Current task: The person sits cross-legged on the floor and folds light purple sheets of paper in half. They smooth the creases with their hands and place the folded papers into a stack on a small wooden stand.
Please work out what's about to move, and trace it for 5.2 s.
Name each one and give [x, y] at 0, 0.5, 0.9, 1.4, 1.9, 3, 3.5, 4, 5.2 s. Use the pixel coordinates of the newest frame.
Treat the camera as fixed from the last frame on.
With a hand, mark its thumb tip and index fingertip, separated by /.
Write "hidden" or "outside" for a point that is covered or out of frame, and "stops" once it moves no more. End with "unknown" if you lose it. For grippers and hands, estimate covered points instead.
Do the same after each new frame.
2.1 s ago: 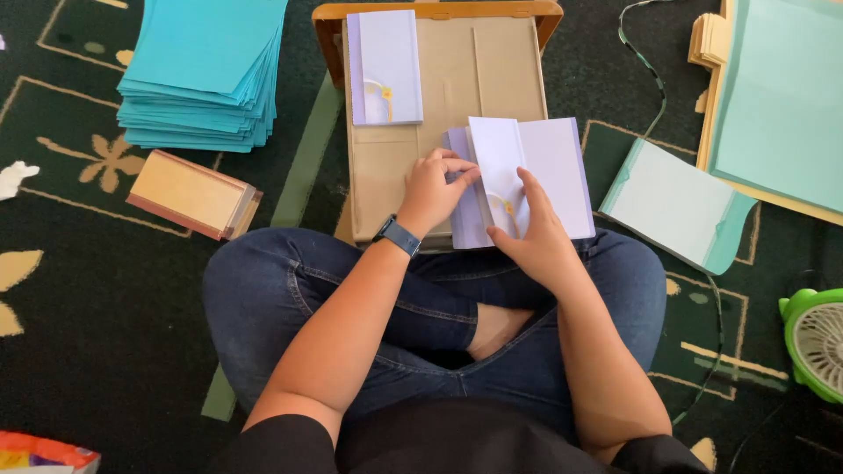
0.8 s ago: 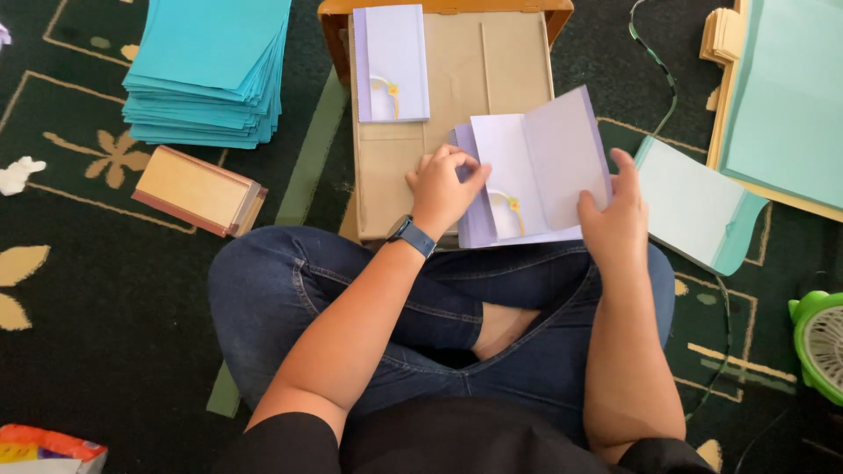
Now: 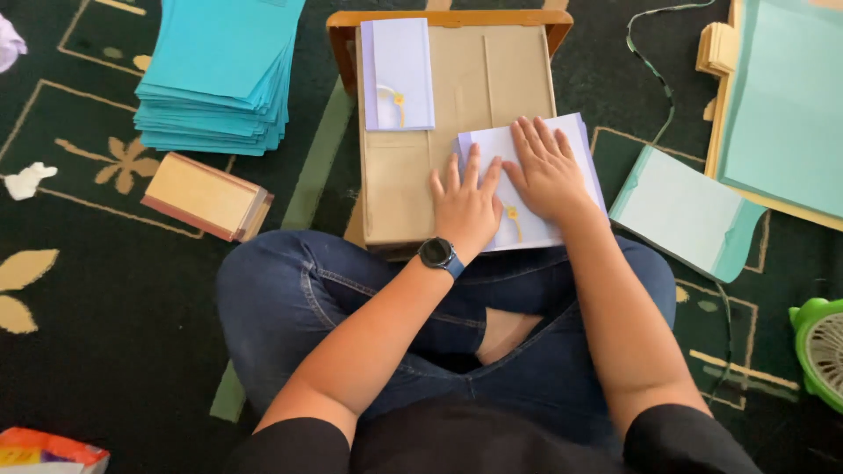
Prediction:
light purple paper sheet: [501, 184] [503, 185] [502, 187] [504, 185] [509, 181] [399, 71] stops
light purple paper sheet: hidden hidden hidden hidden [545, 162] [545, 162] [558, 182] [594, 164] [551, 152]
left hand: [493, 196]/[498, 161] [486, 192]/[481, 154] [487, 197]/[479, 157] [488, 200]/[478, 153] [488, 196]/[487, 139] [377, 104]/[368, 94] [373, 108]/[355, 94] [501, 172]/[500, 148] [520, 188]/[521, 145]
right hand: [503, 166]/[513, 129] [518, 221]/[527, 181] [500, 177]/[513, 140] [509, 207]/[539, 175] [525, 204]/[529, 179] [580, 183]/[592, 172] [560, 199]/[597, 173] [562, 199]/[603, 179] [548, 196]/[535, 180]

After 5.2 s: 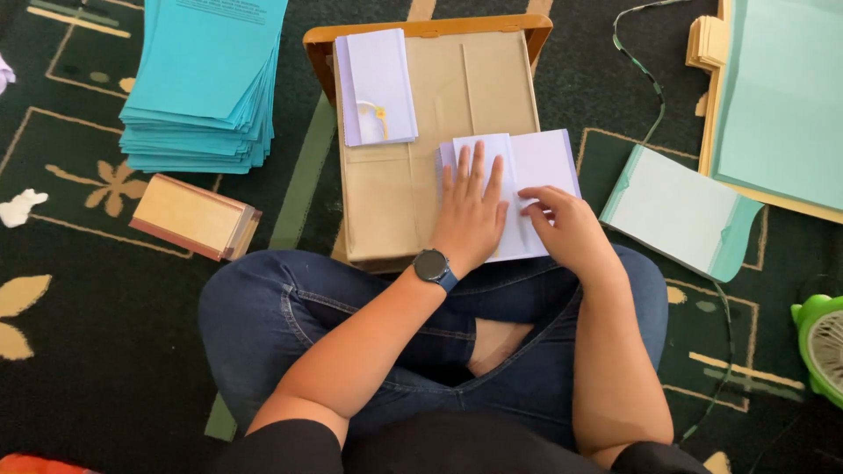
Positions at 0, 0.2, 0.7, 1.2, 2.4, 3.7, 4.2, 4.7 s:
light purple paper sheet: [487, 195] [479, 196] [478, 211] [473, 230] [470, 241] [493, 224] [494, 217] [475, 211]
left hand: [503, 201]/[501, 158] [501, 206]/[499, 169] [486, 202]/[476, 157] [486, 205]/[476, 162] [487, 206]/[483, 167] [509, 197]/[521, 166] [479, 201]/[462, 162] [453, 202]/[454, 181]
right hand: [531, 209]/[517, 193] [528, 203]/[506, 177] [528, 218]/[508, 182] [508, 187]/[497, 149] [496, 182]/[501, 144] [525, 227]/[557, 172] [524, 221]/[533, 185] [505, 213]/[510, 196]

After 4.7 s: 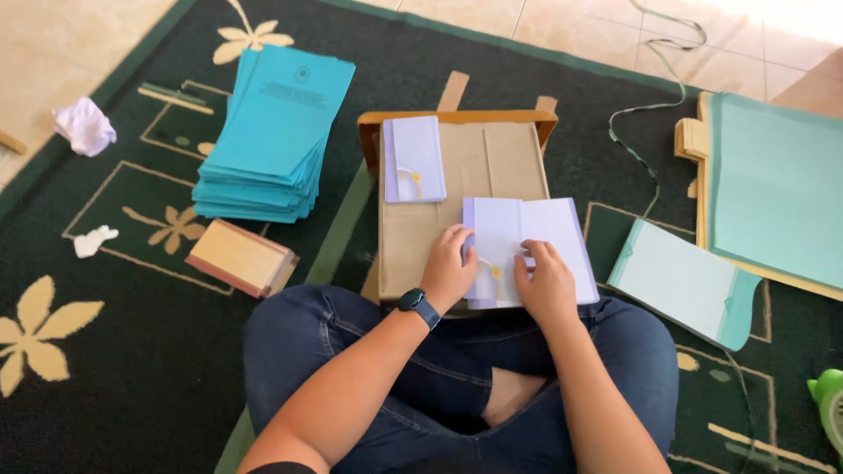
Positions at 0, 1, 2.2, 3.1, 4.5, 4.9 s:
light purple paper sheet: [494, 250] [459, 190] [412, 158] stops
light purple paper sheet: [556, 230] [556, 230] [556, 230] [529, 242] [531, 235] [508, 240]
left hand: [473, 249]/[474, 232] [406, 197]/[390, 175] [442, 207]/[435, 186] [513, 276]/[532, 252] [512, 256]/[515, 237] [494, 255]/[482, 201]
right hand: [518, 260]/[523, 246] [481, 231]/[489, 218] [543, 244]/[557, 223] [565, 259]/[584, 248] [604, 255]/[596, 252] [529, 269]/[535, 240]

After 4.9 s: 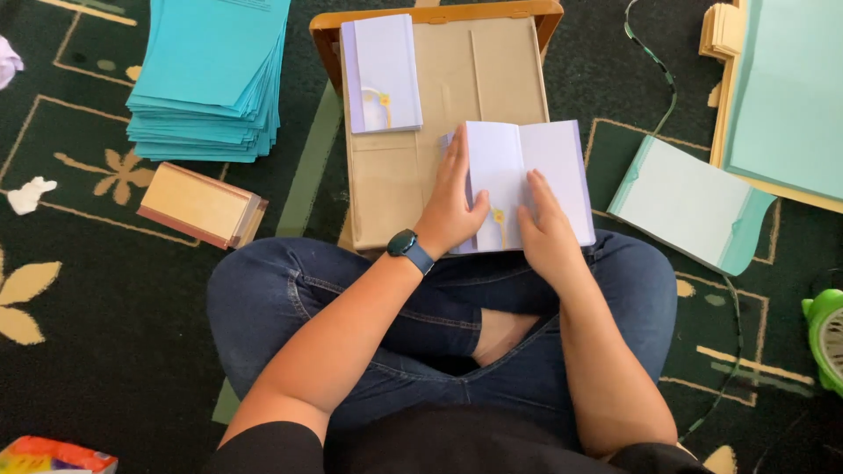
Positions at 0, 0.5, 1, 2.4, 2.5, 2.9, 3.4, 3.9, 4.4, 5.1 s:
light purple paper sheet: [495, 184] [481, 191] [478, 199] stops
left hand: [482, 194]/[466, 130] [494, 198]/[497, 165] [487, 197]/[487, 160] [481, 196]/[479, 158] [480, 195]/[478, 156] [481, 196]/[477, 156] [480, 194]/[472, 154] stops
right hand: [522, 210]/[530, 174] [508, 205]/[510, 166] [495, 194]/[509, 155] [510, 157]/[545, 127] [517, 170]/[563, 142] [518, 158]/[558, 125] [502, 173]/[513, 134] [492, 181]/[503, 142] [493, 168]/[506, 133] [493, 197]/[511, 155]

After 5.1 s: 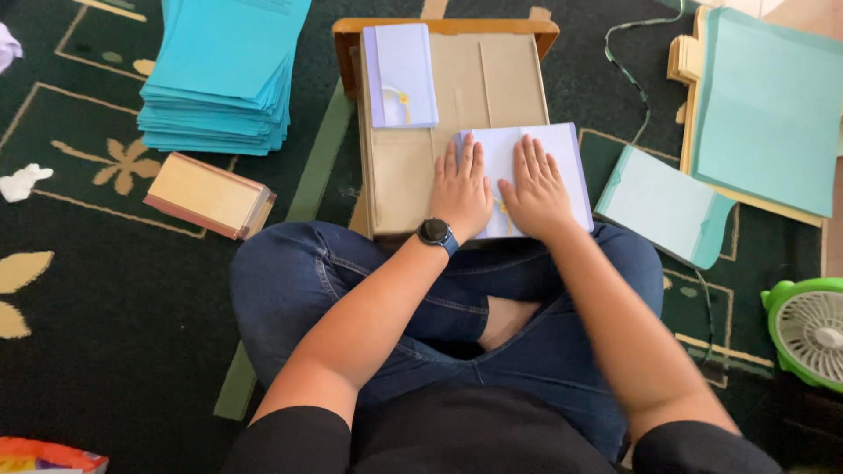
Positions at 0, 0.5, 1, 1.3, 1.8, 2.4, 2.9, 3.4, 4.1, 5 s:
light purple paper sheet: [493, 183] [491, 183] [495, 182] [498, 182] [494, 180] [475, 111] [404, 68] stops
light purple paper sheet: hidden hidden hidden hidden [551, 183] [551, 183] [551, 183] [551, 183] [537, 190] [518, 187]
left hand: [486, 181]/[479, 145] [483, 180]/[477, 145] [485, 180]/[475, 143] [485, 179]/[468, 136] [478, 190]/[457, 169] [442, 133]/[438, 127] [370, 114]/[354, 96] [382, 123]/[378, 102] [500, 173]/[504, 153] [531, 183]/[532, 177]
right hand: [500, 184]/[516, 147] [497, 166]/[510, 128] [512, 192]/[533, 173] [509, 200]/[526, 166] [494, 202]/[511, 169] [500, 168]/[524, 124] [440, 90]/[451, 60] [420, 109]/[439, 79] [577, 175]/[583, 165] [574, 177]/[551, 175]

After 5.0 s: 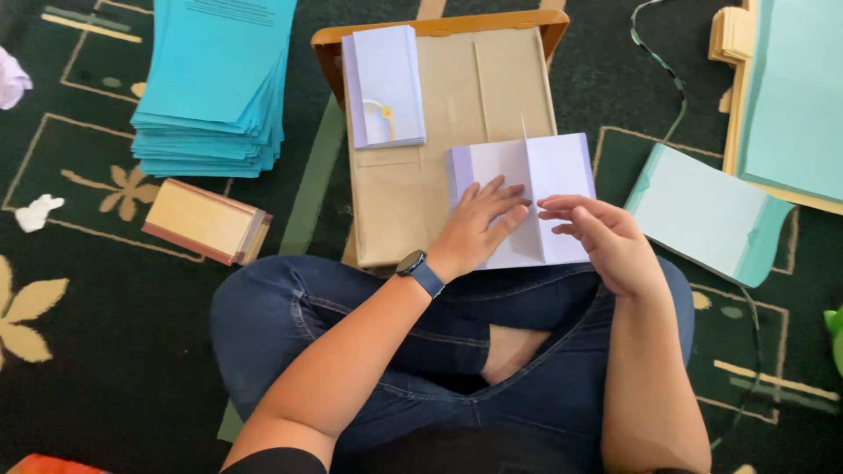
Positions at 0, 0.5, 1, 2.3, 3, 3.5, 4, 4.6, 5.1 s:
light purple paper sheet: [529, 198] [507, 200] [502, 199] stops
left hand: [525, 217]/[530, 205] [507, 213]/[501, 162] [506, 220]/[504, 182] [496, 218]/[483, 172] [495, 218]/[481, 173] [490, 214]/[482, 174] [489, 214]/[474, 171] [480, 207]/[476, 169] [480, 203]/[476, 169]
right hand: [574, 210]/[549, 206] [538, 208]/[528, 207] [532, 208]/[516, 195] [513, 190]/[514, 157] [503, 188]/[512, 151] [502, 199]/[513, 159] [498, 194]/[509, 155] [501, 207]/[512, 167] [519, 180]/[559, 147]

